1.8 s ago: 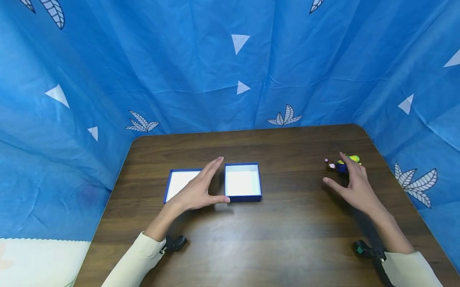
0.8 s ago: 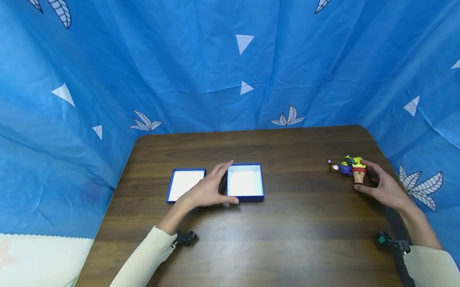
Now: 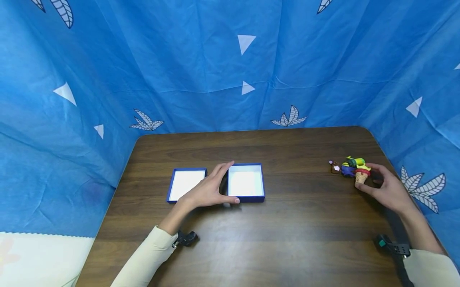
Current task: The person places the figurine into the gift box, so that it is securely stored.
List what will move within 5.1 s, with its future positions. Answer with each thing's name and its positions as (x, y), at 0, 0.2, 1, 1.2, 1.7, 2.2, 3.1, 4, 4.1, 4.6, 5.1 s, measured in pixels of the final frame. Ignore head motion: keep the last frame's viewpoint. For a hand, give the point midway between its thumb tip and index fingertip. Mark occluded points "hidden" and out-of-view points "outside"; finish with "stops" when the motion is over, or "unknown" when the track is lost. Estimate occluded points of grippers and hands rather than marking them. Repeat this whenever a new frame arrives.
ice cream cone figurine with red and yellow top: (362, 175) (363, 175) (365, 171) (364, 170) (366, 169) (364, 172) (358, 169) (349, 167) (348, 168) (348, 168) (337, 167)
right hand: (366, 174) (367, 176) (367, 170) (367, 170) (369, 169) (364, 171) (360, 168) (355, 171) (355, 171) (354, 171) (343, 170)

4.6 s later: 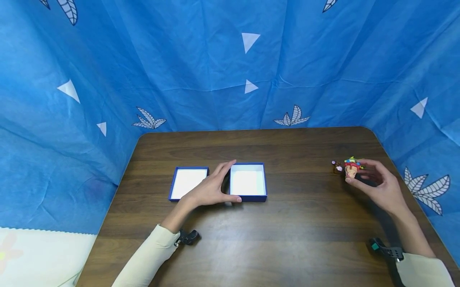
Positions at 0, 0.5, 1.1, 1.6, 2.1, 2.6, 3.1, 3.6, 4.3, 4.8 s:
ice cream cone figurine with red and yellow top: (351, 168) (341, 167) (325, 169) (314, 166) (297, 166) (290, 166) (281, 165) (271, 167) (258, 174) (249, 176)
right hand: (357, 171) (346, 171) (330, 172) (317, 169) (300, 169) (292, 169) (284, 168) (274, 169) (260, 177) (251, 179)

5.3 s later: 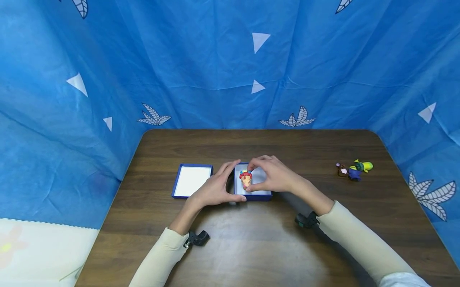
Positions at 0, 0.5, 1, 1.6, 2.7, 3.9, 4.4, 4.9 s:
right hand: (247, 182) (244, 186) (242, 187) (242, 188) (239, 187) (255, 175) (274, 174) (296, 169)

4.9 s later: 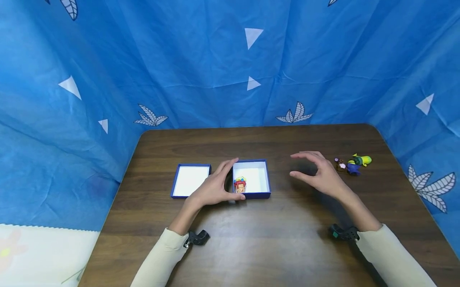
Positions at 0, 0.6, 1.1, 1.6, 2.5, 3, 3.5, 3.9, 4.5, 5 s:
small brown and white figurine: (340, 164) (340, 164) (340, 164) (340, 164) (340, 163) (341, 163) (342, 156) (340, 156) stops
right hand: (293, 166) (315, 165) (333, 164) (342, 164) (344, 164) (343, 164) (348, 157) (346, 158) (345, 154) (342, 154)

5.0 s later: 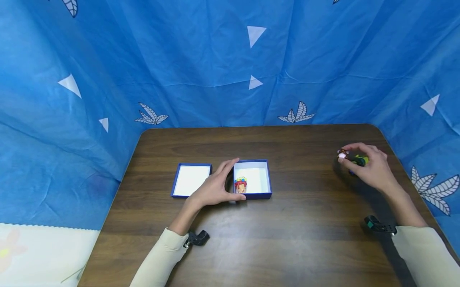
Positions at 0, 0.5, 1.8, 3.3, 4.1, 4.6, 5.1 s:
small brown and white figurine: (342, 154) (334, 154) (306, 153) (271, 160) (256, 172) (253, 178) (250, 183)
right hand: (345, 155) (336, 156) (308, 154) (273, 163) (256, 175) (252, 181) (250, 186)

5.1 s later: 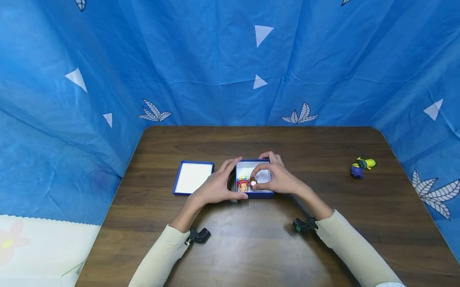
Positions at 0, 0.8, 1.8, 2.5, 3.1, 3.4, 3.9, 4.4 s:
right hand: (252, 185) (254, 187) (280, 170) (329, 171) (355, 170) (353, 171) stops

